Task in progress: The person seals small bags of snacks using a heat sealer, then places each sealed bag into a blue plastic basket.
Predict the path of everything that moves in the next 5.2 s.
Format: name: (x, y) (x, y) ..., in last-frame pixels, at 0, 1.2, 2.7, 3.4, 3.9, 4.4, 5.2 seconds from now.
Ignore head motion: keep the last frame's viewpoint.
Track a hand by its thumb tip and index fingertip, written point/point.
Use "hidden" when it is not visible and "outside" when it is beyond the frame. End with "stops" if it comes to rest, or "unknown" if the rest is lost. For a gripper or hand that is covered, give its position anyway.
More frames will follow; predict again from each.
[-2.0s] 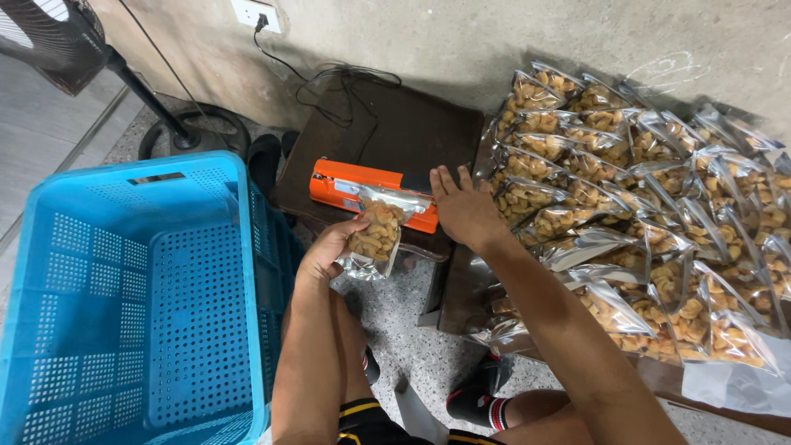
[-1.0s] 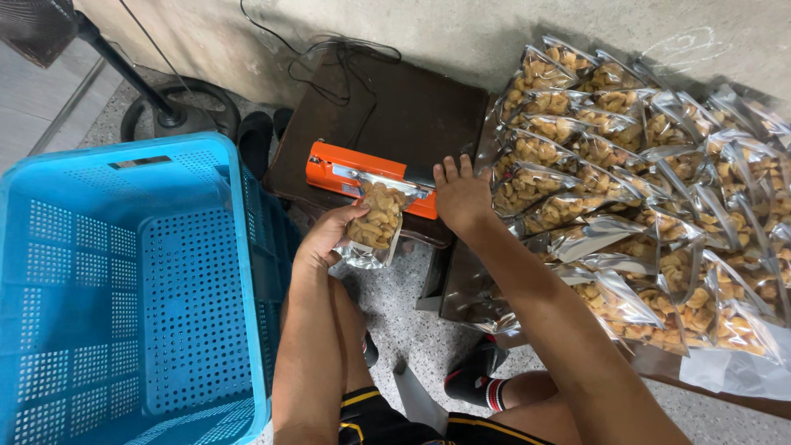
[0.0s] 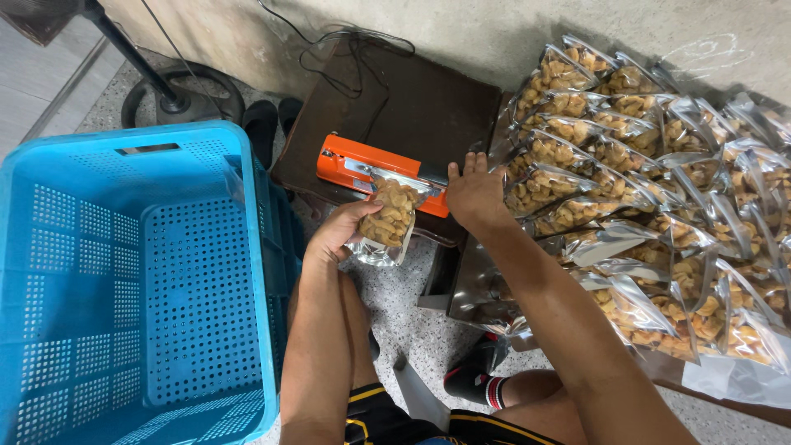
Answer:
clear foil bag of snacks: (387, 218) (375, 263) hidden hidden hidden (237, 205) (237, 205)
clear foil bag of snacks: hidden hidden hidden (529, 267) (447, 254) (400, 222) (391, 216)
left hand: (377, 202)/(386, 206) (362, 278)/(364, 219) (251, 220)/(240, 216) (494, 294)/(496, 251) (456, 270)/(445, 227) (390, 208)/(406, 213) (379, 198)/(397, 199)
right hand: (457, 189)/(455, 162) (407, 193)/(405, 195) (238, 233)/(235, 228) (564, 281)/(560, 276) (483, 225)/(484, 224) (458, 182)/(450, 146) (459, 191)/(449, 160)

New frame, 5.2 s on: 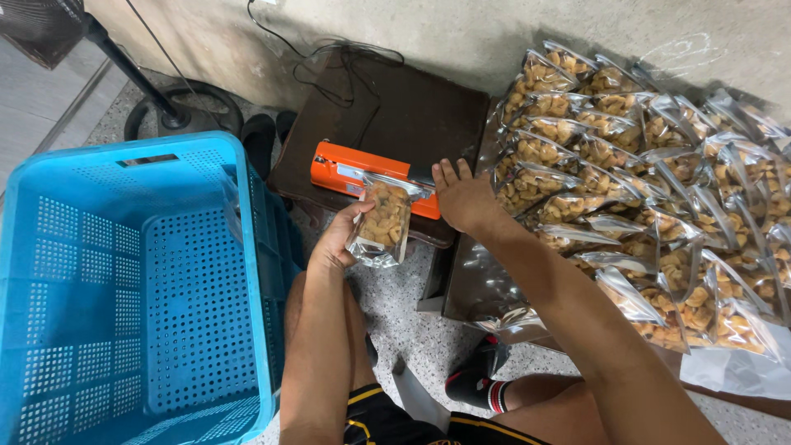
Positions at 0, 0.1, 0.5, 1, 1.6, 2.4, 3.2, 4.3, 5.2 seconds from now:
clear foil bag of snacks: (383, 220) (383, 220) (383, 221) (382, 220) (383, 221) (398, 249) (164, 303) hidden (234, 251)
clear foil bag of snacks: hidden hidden hidden hidden hidden hidden hidden (403, 267) (414, 241)
left hand: (371, 203)/(389, 203) (370, 202)/(388, 203) (369, 203)/(387, 205) (369, 204)/(388, 204) (370, 203)/(387, 205) (379, 243)/(404, 242) (149, 254)/(136, 264) (381, 284)/(373, 246) (405, 240)/(415, 237)
right hand: (449, 193)/(438, 164) (448, 194)/(438, 165) (442, 192)/(437, 166) (446, 194)/(437, 166) (448, 194)/(438, 166) (441, 200)/(442, 175) (157, 247)/(140, 238) (412, 227)/(409, 219) (467, 187)/(448, 147)

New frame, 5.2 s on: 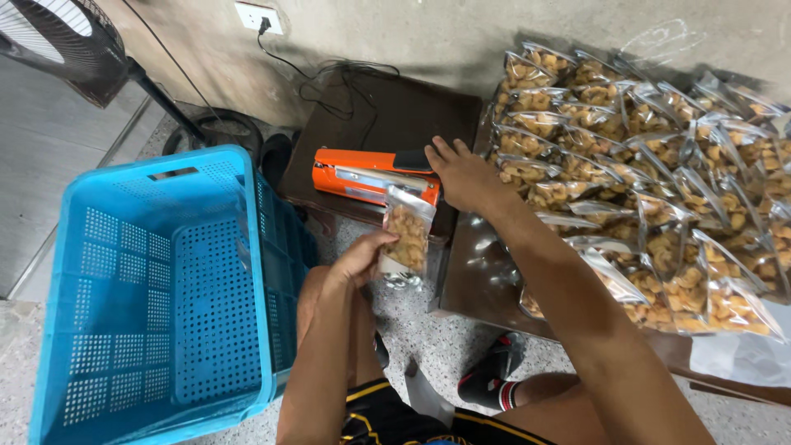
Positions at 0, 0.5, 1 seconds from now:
clear foil bag of snacks: (405, 235) (379, 211) (376, 213)
left hand: (395, 234)/(407, 232) (358, 198)/(379, 202) (356, 198)/(375, 200)
right hand: (451, 182)/(431, 145) (453, 179)/(435, 149) (452, 190)/(437, 160)

